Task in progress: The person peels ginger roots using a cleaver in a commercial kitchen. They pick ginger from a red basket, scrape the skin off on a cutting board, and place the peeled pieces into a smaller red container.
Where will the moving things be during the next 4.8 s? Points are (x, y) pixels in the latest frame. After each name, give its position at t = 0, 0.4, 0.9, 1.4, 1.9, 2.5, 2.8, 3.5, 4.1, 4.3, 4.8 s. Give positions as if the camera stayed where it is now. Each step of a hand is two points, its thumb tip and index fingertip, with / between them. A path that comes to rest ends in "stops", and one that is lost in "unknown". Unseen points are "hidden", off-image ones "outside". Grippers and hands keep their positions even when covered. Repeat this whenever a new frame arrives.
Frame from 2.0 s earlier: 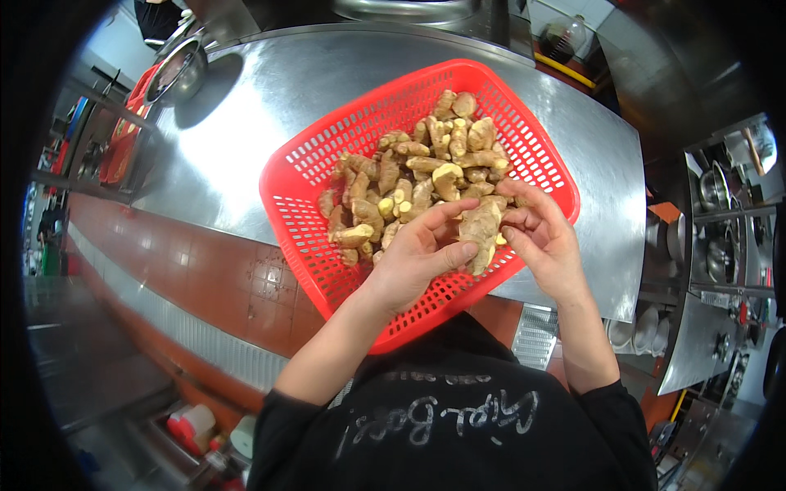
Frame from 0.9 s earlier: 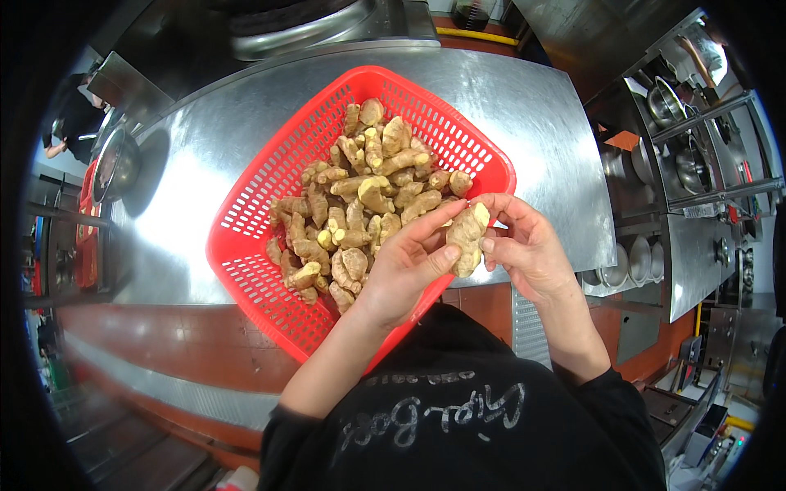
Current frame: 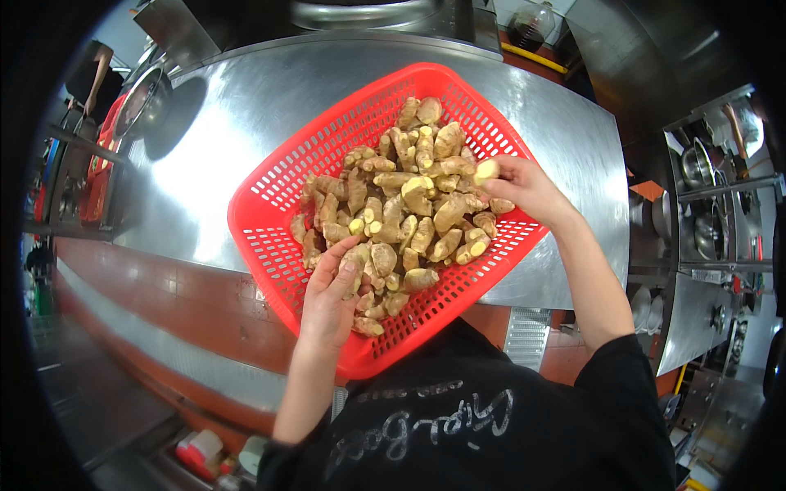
broad ginger piece with cut edge: (352, 266) (356, 266) (355, 267) (355, 271) (372, 266) hidden hidden hidden hidden hidden hidden
stubby ginger piece with cut end: (486, 172) (510, 199) (525, 193) hidden hidden hidden hidden hidden hidden hidden hidden
long tapered ginger piece: (473, 248) (473, 248) (473, 248) (473, 248) (458, 248) (438, 246) (435, 246) (433, 250) (284, 299) (295, 297) (296, 296)
left hand: (354, 263)/(356, 240) (359, 287)/(359, 238) (357, 284)/(357, 241) (371, 278)/(368, 244) (376, 272)/(378, 248) (421, 270)/(415, 240) (407, 268)/(410, 241) (404, 269)/(403, 245) (294, 327)/(283, 278) (296, 327)/(290, 280) (298, 324)/(291, 279)
right hand: (484, 185)/(475, 176) (534, 186)/(489, 175) (538, 188)/(498, 186) (482, 222)/(466, 187) (469, 252)/(459, 235) (462, 258)/(444, 213) (465, 258)/(443, 214) (474, 256)/(441, 222) (392, 208)/(389, 175) (420, 265)/(399, 241) (367, 163)/(367, 147)

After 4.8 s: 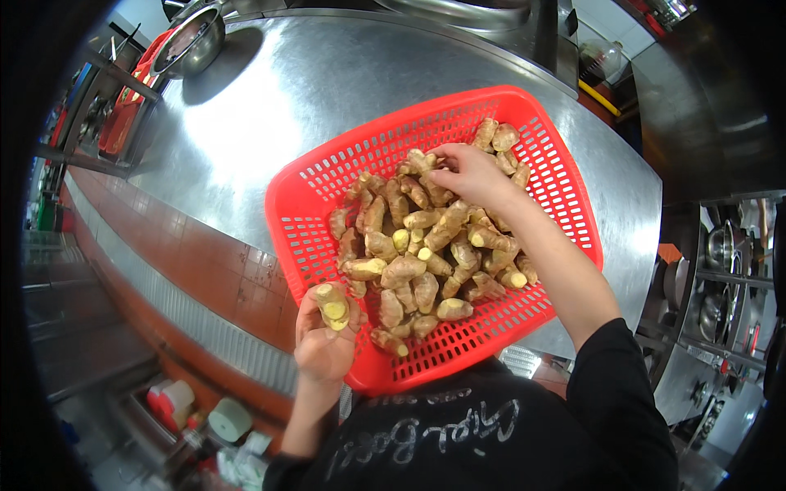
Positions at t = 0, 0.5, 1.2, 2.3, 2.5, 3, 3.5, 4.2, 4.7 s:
long tapered ginger piece: (332, 304) (336, 300) (337, 295) (337, 293) (344, 291) hidden hidden hidden hidden
slender branched ginger piece: (421, 162) (475, 210) (481, 247) (490, 260) (490, 268) (470, 277) (497, 294) (490, 295) (496, 308)
left hand: (328, 335)/(328, 284) (333, 330)/(333, 279) (335, 329)/(333, 274) (334, 327)/(332, 274) (339, 325)/(336, 272) (410, 310)/(409, 285) (483, 285)/(477, 280) (490, 309)/(487, 272) (500, 324)/(496, 287)
right hand: (431, 175)/(432, 156) (488, 241)/(478, 175) (513, 260)/(495, 224) (521, 275)/(509, 240) (516, 272)/(509, 245) (494, 303)/(493, 259) (498, 314)/(503, 276) (517, 311)/(508, 287) (527, 296)/(512, 289)

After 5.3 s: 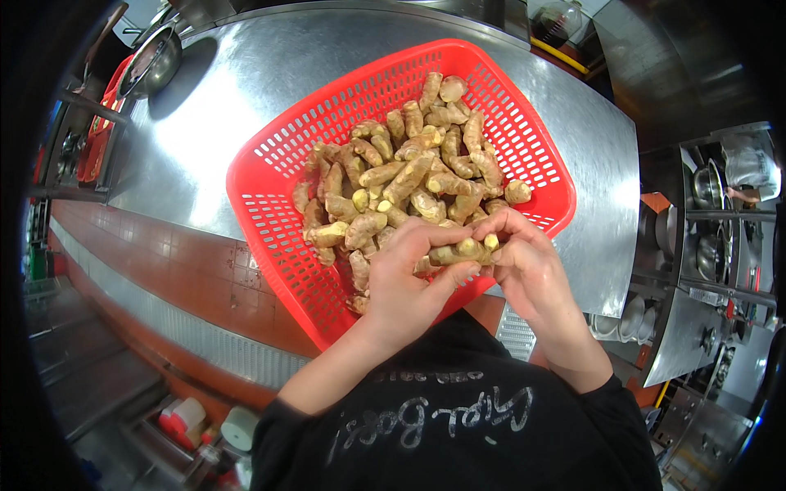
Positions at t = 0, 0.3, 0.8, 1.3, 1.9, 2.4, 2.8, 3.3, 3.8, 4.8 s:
slender branched ginger piece: (464, 252) (463, 249) (458, 251) (456, 249) (368, 251) (311, 286) (305, 289) stops
thick knobby ginger piece: hidden hidden hidden hidden hidden hidden hidden hidden (484, 178) (483, 200)
left hand: (470, 265)/(460, 232) (465, 262)/(453, 230) (459, 266)/(448, 234) (461, 263)/(452, 231) (353, 265)/(340, 237) (307, 301)/(295, 284) (303, 304)/(289, 289) (306, 298)/(289, 284) stops
right hand: (491, 254)/(479, 224) (491, 260)/(471, 227) (492, 260)/(468, 231) (483, 255)/(464, 230) (497, 188)/(497, 167) (440, 191)/(424, 154) (452, 137)/(443, 126) (480, 172)/(474, 161) (503, 159)/(478, 144) (499, 229)/(509, 179)

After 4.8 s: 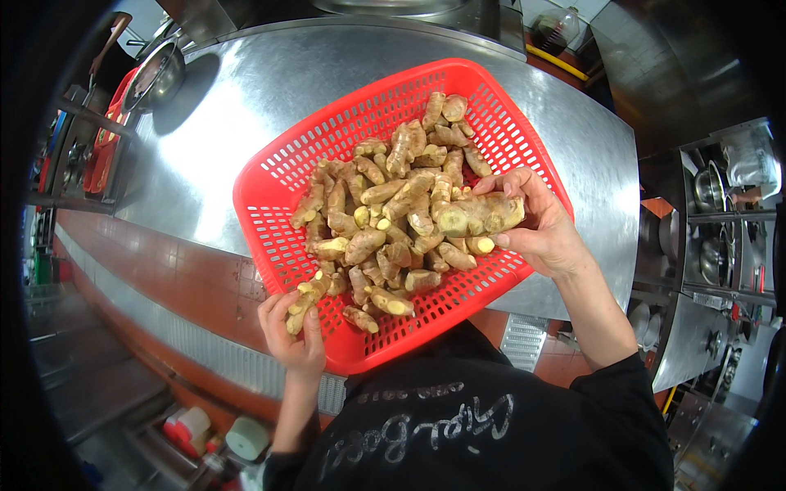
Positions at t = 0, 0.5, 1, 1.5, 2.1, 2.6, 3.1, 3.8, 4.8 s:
thick knobby ginger piece: (480, 215) (503, 218) (516, 214) (524, 227) (445, 267) stops
right hand: (496, 242)/(505, 193) (521, 241)/(525, 206) (531, 243)/(546, 235) (535, 257)/(568, 239) (472, 145)/(471, 117) (448, 122)/(454, 101) (427, 133)/(444, 104) (404, 206)/(393, 168) (486, 183)/(476, 165)

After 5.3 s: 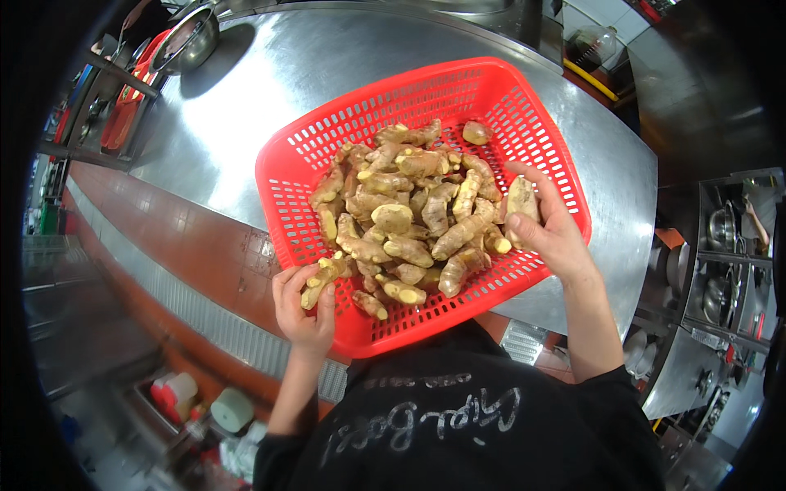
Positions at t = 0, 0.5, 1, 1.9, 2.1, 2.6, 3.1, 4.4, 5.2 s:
plump oval ginger piece: (522, 209) (526, 240) (522, 252) (443, 185) (443, 185) (443, 185) (443, 185) hidden hidden
large ginger piece with dark spots: hidden hidden (546, 221) (537, 217) (528, 216) (525, 221) (521, 238) (326, 464) outside
left hand: (327, 284)/(315, 267) (328, 282)/(315, 266) (328, 282)/(315, 265) (327, 282)/(316, 264) (327, 283)/(316, 265) (329, 283)/(315, 267) (330, 283)/(316, 267) (332, 475)/(318, 448) outside
right hand: (506, 220)/(509, 165) (518, 272)/(506, 211) (506, 263)/(504, 225) (536, 223)/(522, 197) (538, 217)/(528, 203) (537, 245)/(549, 176) (536, 264)/(557, 186) (366, 406)/(336, 390) outside

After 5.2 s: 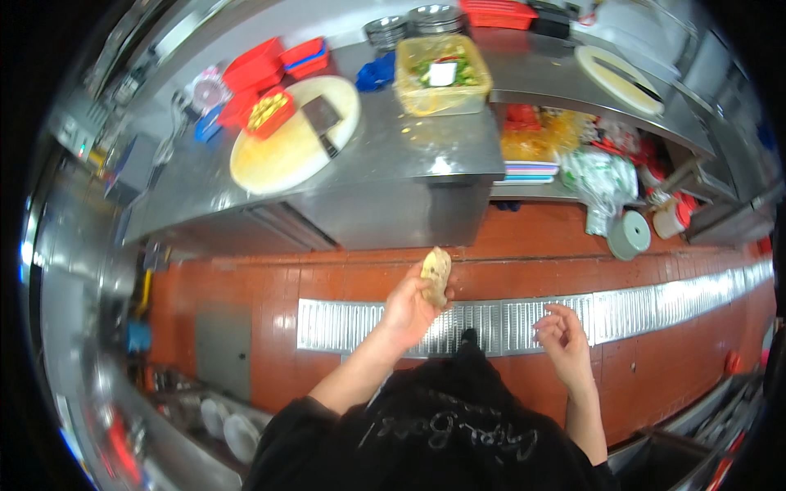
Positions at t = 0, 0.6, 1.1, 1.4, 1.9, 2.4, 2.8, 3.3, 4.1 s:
large ginger piece with dark spots: (435, 276) (330, 205) (310, 140) (359, 100) (398, 92) (404, 83) (403, 80) (404, 83) (406, 106)
steel cleaver with dark handle: (322, 119) (322, 119) (328, 94) (341, 95) (370, 95) (367, 81) (364, 78) (366, 80) (396, 64)
left hand: (425, 279)/(441, 260) (322, 206)/(324, 195) (305, 141)/(310, 136) (349, 109)/(360, 108) (391, 96)/(400, 99) (389, 83)/(405, 89) (395, 81)/(407, 83) (394, 86)/(403, 84) (392, 92)/(404, 94)
right hand: (539, 333)/(545, 307) (363, 170)/(360, 153) (360, 142)/(369, 119) (402, 131)/(390, 105) (439, 125)/(431, 99) (430, 117)/(420, 92) (431, 117)/(420, 91) (440, 113)/(425, 90) (452, 105)/(442, 84)

